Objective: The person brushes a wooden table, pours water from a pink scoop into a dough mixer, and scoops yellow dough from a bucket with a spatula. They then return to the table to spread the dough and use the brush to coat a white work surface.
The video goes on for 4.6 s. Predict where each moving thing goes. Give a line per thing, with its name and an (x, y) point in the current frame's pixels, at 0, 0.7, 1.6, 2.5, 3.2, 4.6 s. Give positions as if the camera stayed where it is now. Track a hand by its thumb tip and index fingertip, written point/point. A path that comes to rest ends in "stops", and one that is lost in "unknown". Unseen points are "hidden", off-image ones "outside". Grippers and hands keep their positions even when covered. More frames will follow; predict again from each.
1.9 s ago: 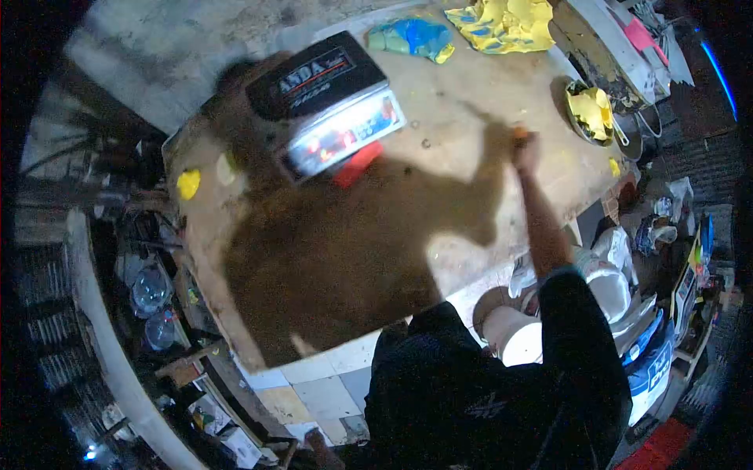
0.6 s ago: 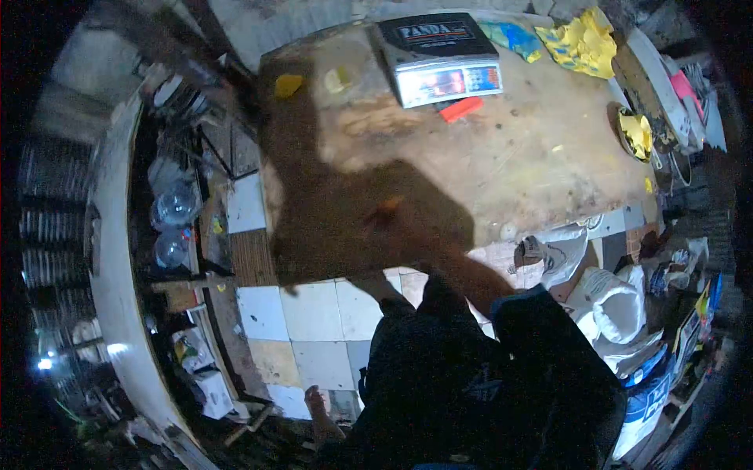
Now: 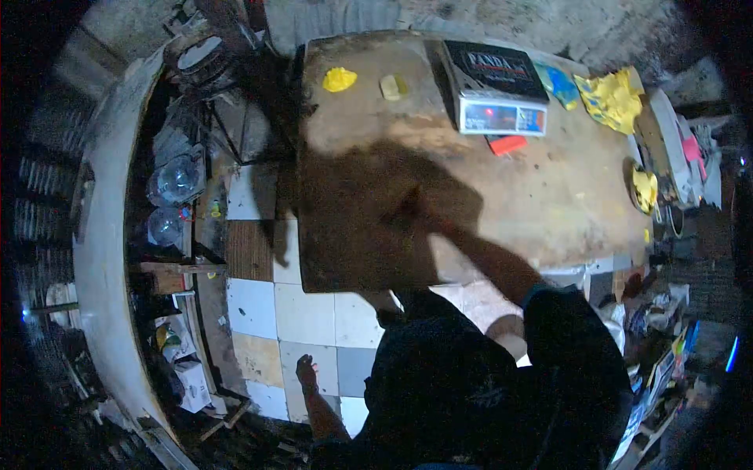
wide brush with orange handle: (406, 206) (324, 148) (423, 218) (512, 220) (269, 236) (103, 271)
left hand: (308, 358)/(307, 356) (338, 394)/(339, 393) (326, 405)/(328, 401) (358, 339)/(353, 339) (324, 416)/(327, 414) (69, 252)/(70, 253)
right hand: (405, 196)/(399, 195) (333, 138)/(330, 142) (435, 232)/(434, 223) (520, 215)/(518, 212) (267, 221)/(262, 217) (100, 269)/(104, 268)

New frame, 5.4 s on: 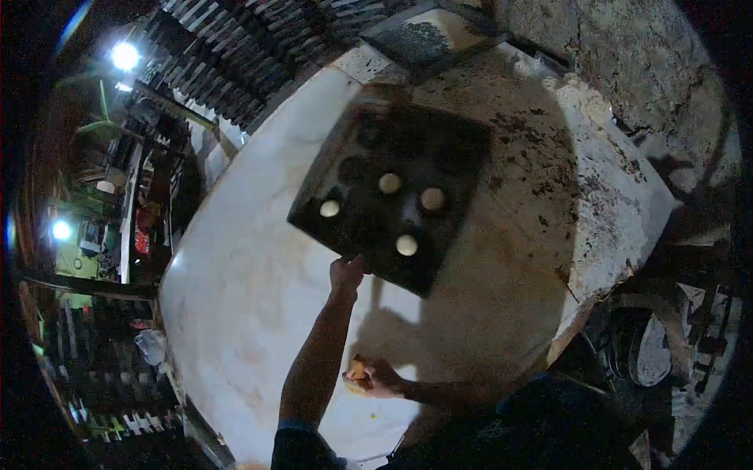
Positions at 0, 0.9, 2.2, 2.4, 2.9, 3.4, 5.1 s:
wide brush with orange handle: (356, 374) (319, 320) (326, 362) (349, 299) (183, 368) (261, 312) (403, 363)
dark baking tray with four dough balls: (391, 194) (527, 151) stops
left hand: (363, 250)/(364, 254) (217, 279)/(211, 258) (269, 464)/(272, 464) (266, 467)/(274, 466) (265, 468)/(272, 467) (265, 468)/(272, 465) outside
right hand: (353, 371)/(349, 366) (312, 307)/(316, 302) (314, 359)/(323, 347) (332, 286)/(330, 276) (183, 369)/(184, 364) (254, 311)/(255, 307) (390, 359)/(391, 356)

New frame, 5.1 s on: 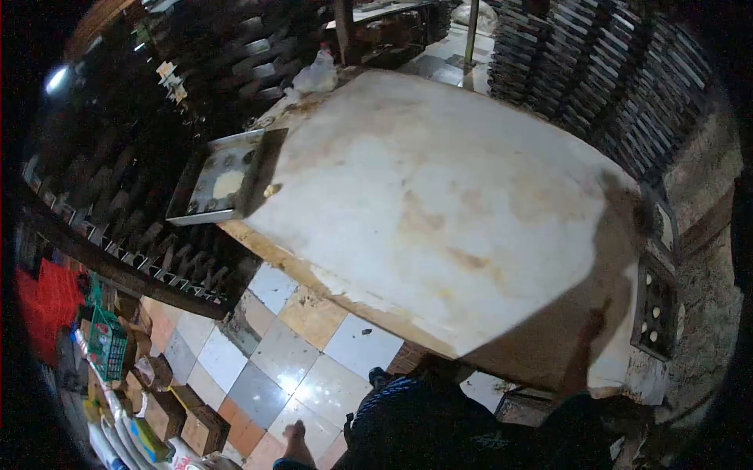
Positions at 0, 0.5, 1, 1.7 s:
wide brush with orange handle: (598, 315) (479, 185) (307, 157) (335, 272)
left hand: (298, 414)/(297, 420) (257, 358)/(246, 358) (239, 346)/(227, 341) (258, 430)/(251, 427)
right hand: (595, 307)/(594, 307) (469, 172)/(471, 172) (305, 156)/(309, 153) (333, 277)/(335, 268)

